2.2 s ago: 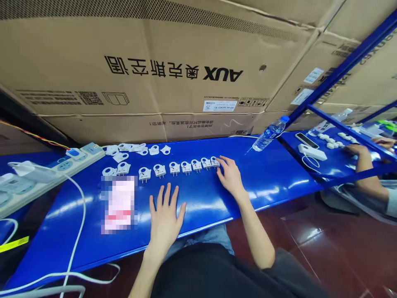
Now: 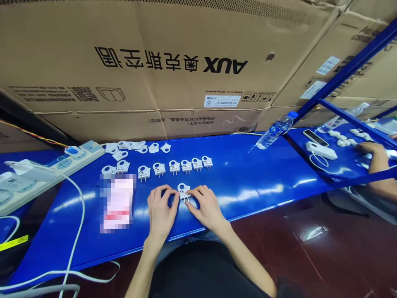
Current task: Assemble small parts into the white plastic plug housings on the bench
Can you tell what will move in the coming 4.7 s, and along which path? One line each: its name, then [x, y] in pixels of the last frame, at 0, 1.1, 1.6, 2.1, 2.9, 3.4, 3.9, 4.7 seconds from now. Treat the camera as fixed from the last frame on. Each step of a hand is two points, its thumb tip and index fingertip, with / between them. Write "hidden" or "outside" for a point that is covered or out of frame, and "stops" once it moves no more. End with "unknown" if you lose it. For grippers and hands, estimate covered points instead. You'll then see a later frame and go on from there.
white plastic plug housing: [184, 191] [185, 191] [219, 166] [215, 160] stops
white plastic plug housing: [207, 161] [207, 161] [207, 161] [207, 161] [207, 161] [207, 162] [187, 188] [185, 190]
right hand: [187, 201]/[186, 194] [190, 196]/[188, 194] [222, 171]/[221, 168] [219, 164]/[218, 161] [220, 167]/[218, 159] [212, 166]/[210, 164] [194, 192]/[190, 189] [193, 195]/[188, 191]

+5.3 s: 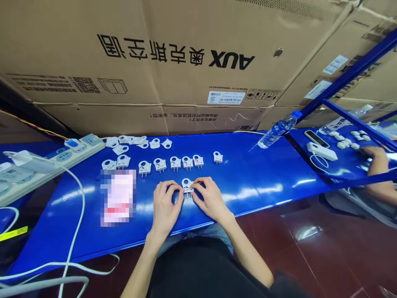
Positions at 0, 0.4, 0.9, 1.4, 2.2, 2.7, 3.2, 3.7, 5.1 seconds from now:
white plastic plug housing: [187, 185] [208, 162] [208, 158] stops
white plastic plug housing: [198, 160] [198, 160] [198, 160] [198, 160] [192, 183] [188, 187] [189, 186] [197, 176] [199, 159]
white plastic plug housing: [187, 161] [187, 161] [187, 161] [187, 161] [187, 161] [187, 161] [187, 161] [187, 161] [189, 174]
left hand: [181, 189]/[182, 190] [176, 189]/[178, 190] [176, 189]/[177, 189] [176, 189]/[177, 189] [176, 188]/[177, 187] [182, 189]/[183, 189] [184, 190]/[184, 190] [176, 188]/[176, 187] [175, 187]/[174, 183]
right hand: [193, 192]/[189, 188] [213, 168]/[210, 165] [213, 162]/[210, 159] [208, 165]/[205, 159] [198, 188]/[194, 184] [196, 192]/[190, 189] [196, 191]/[191, 189] [202, 181]/[198, 178] [195, 179]/[193, 176]

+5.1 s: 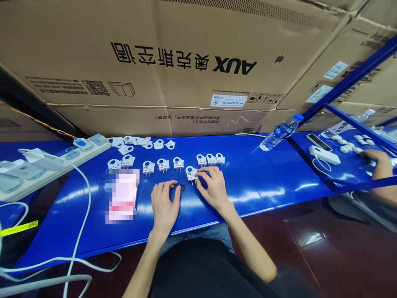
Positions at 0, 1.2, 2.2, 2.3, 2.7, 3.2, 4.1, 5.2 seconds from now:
white plastic plug housing: [192, 174] [191, 186] [193, 164] [193, 165] [194, 168] hidden hidden hidden
left hand: [178, 186]/[178, 183] [184, 188]/[185, 189] [180, 192]/[179, 192] [180, 190]/[179, 190] [180, 186]/[179, 188] [175, 171]/[176, 172] [175, 171]/[176, 177] [173, 184]/[170, 187]
right hand: [198, 179]/[196, 176] [196, 191]/[193, 189] [197, 165]/[196, 163] [197, 165]/[196, 163] [192, 168]/[189, 164] [183, 172]/[182, 168] [187, 174]/[184, 170] [185, 168]/[185, 165]

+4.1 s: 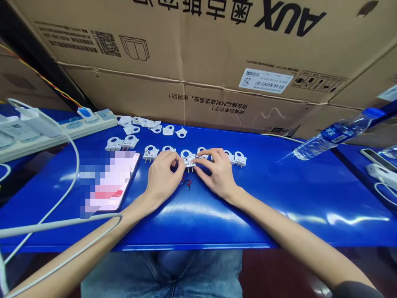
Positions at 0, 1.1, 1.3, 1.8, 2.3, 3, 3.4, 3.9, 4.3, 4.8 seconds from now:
white plastic plug housing: [169, 151] [169, 151] [169, 151] [171, 150] [176, 153] stops
white plastic plug housing: [151, 152] [151, 152] [151, 152] [151, 152] [151, 152] [151, 152] [151, 152] [151, 152] [151, 154] [169, 161]
left hand: [181, 159]/[180, 168] [175, 175]/[170, 179] [164, 159]/[163, 159] [168, 148]/[162, 153] [168, 152]/[167, 158] [170, 156]/[169, 160] [174, 155]/[174, 159] [167, 178]/[167, 177] [153, 162]/[152, 155] [171, 171]/[172, 164]
right hand: [195, 166]/[192, 161] [194, 159]/[194, 155] [195, 159]/[193, 155] [195, 158]/[193, 154] [191, 161]/[189, 156] [183, 161]/[182, 158] [183, 161]/[183, 158] [183, 160]/[181, 156] [184, 160]/[181, 157] [177, 171]/[176, 164]

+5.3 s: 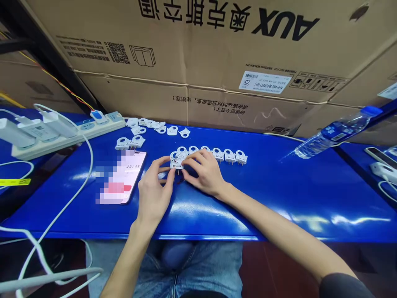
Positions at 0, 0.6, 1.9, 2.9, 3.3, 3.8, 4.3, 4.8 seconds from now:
white plastic plug housing: [177, 161] [174, 165] [172, 152] [168, 152] stops
bunch of small red and black wires: [185, 178] [185, 178] [185, 178] [195, 176] [198, 176] [196, 172] stops
left hand: [175, 169]/[170, 157] [171, 170]/[169, 171] [175, 181]/[176, 181] [193, 178]/[194, 172] [178, 180]/[180, 174] [190, 194]/[184, 173] [191, 200]/[186, 176] [149, 178]/[166, 161]
right hand: [183, 168]/[182, 165] [183, 169]/[180, 168] [178, 156]/[178, 154] [218, 197]/[219, 183] [194, 181]/[200, 170] [204, 195]/[214, 174] [200, 196]/[209, 174] [257, 197]/[239, 167]

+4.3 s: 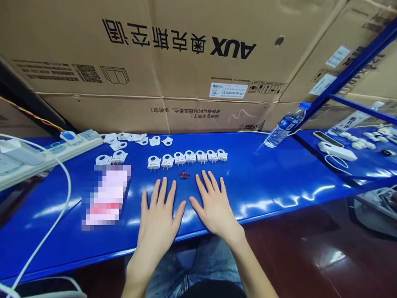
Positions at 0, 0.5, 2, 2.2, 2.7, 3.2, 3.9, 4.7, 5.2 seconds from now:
white plastic plug housing: [222, 155] [222, 155] [215, 182] [195, 192] [185, 197] [183, 192] stops
left hand: [182, 202]/[174, 182] [138, 189]/[153, 171] [176, 202]/[170, 186] [180, 205]/[174, 188] [181, 207]/[175, 187] [181, 199]/[180, 182] stops
right hand: [190, 197]/[196, 176] [236, 186]/[220, 164] [220, 189]/[216, 185] [200, 200]/[195, 198] [192, 179]/[189, 173] [187, 174]/[188, 175] [182, 188]/[182, 190] [183, 190]/[178, 191] [191, 197]/[175, 177]

